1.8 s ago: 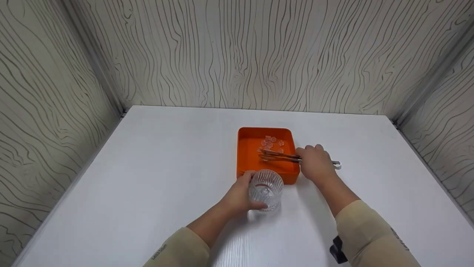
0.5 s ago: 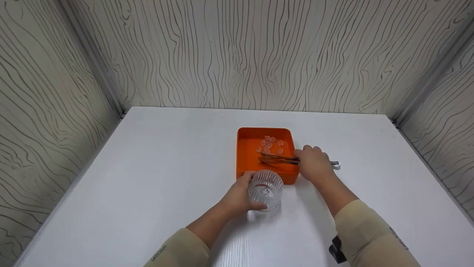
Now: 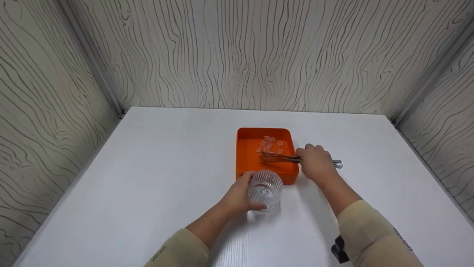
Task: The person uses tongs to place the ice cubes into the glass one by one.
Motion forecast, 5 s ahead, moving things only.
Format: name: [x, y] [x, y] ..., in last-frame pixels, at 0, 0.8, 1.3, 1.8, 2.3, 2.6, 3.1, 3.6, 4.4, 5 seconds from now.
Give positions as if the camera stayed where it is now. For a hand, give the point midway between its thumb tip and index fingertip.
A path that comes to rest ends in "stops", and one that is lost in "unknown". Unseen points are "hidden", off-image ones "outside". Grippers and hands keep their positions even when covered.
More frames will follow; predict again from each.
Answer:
metal tongs: [298, 159] [306, 154] [311, 156] [309, 166] [307, 171] [306, 170] [306, 172] [310, 168] [314, 158] [306, 155]
clear ice cube: [264, 155] [267, 150] [267, 153] [264, 166] [262, 175] hidden hidden hidden hidden hidden
right hand: [305, 168] [313, 163] [319, 165] [318, 175] [315, 180] [314, 180] [313, 182] [319, 178] [323, 167] [317, 165]

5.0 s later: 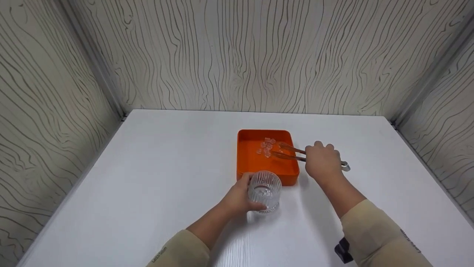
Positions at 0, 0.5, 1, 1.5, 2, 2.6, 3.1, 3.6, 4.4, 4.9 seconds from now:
clear ice cube: [281, 152] [281, 152] [281, 152] [279, 153] [274, 156] [269, 159] [270, 159] [269, 161] [271, 155] [272, 151]
right hand: [317, 166] [310, 168] [309, 167] [310, 169] [310, 170] [306, 171] [309, 170] [310, 171] [315, 169] [321, 166]

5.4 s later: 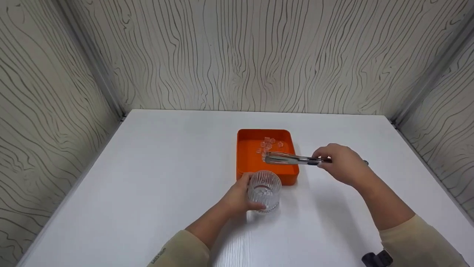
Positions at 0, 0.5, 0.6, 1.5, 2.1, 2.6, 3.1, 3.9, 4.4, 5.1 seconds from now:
metal tongs: [313, 161] [314, 172] [314, 173] [313, 178] [313, 176] [316, 166] [312, 156] [298, 156] [292, 156] [293, 156]
clear ice cube: [267, 157] [268, 172] [268, 174] [266, 180] hidden hidden hidden hidden hidden hidden
right hand: [322, 170] [323, 181] [323, 183] [322, 187] [322, 185] [324, 175] [319, 167] [307, 166] [300, 168] [298, 169]

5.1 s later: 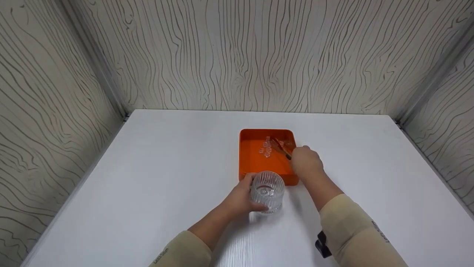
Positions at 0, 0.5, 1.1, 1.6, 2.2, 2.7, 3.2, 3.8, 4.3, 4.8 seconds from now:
metal tongs: [295, 156] [290, 158] [290, 158] [294, 158] [298, 159] [301, 159] [307, 157] [314, 154] [319, 158] [320, 168]
clear ice cube: hidden hidden [264, 148] [264, 148] [264, 151] [265, 149] [267, 147] [272, 144] [273, 151] [273, 165]
right hand: [301, 169] [293, 170] [298, 169] [301, 168] [304, 167] [308, 167] [312, 166] [321, 164] [329, 168] [330, 176]

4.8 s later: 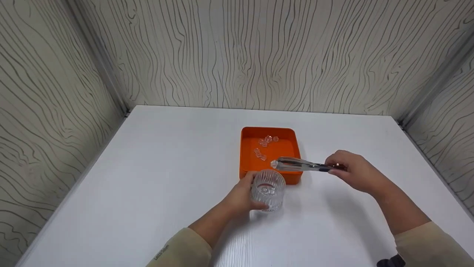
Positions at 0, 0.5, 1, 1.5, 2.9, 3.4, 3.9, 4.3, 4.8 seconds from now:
metal tongs: [322, 168] [322, 173] [322, 174] [322, 172] [304, 159] [299, 161] stops
right hand: [332, 176] [331, 182] [330, 183] [331, 181] [308, 169] [305, 170] stops

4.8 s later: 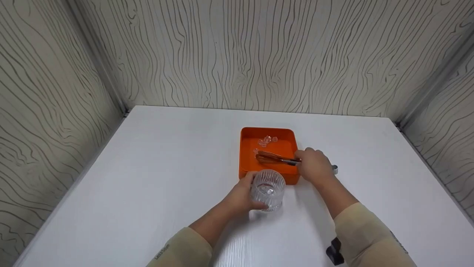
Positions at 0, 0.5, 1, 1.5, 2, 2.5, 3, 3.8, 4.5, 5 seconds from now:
metal tongs: [296, 162] [302, 158] [308, 156] [309, 160] [312, 170] [310, 178] [310, 179] [309, 177] [310, 160] [301, 158]
clear ice cube: [261, 156] [263, 150] [267, 147] [265, 152] [267, 165] [265, 178] hidden hidden hidden hidden
right hand: [303, 170] [308, 167] [314, 166] [316, 170] [323, 180] [322, 188] [320, 189] [318, 186] [315, 168] [304, 164]

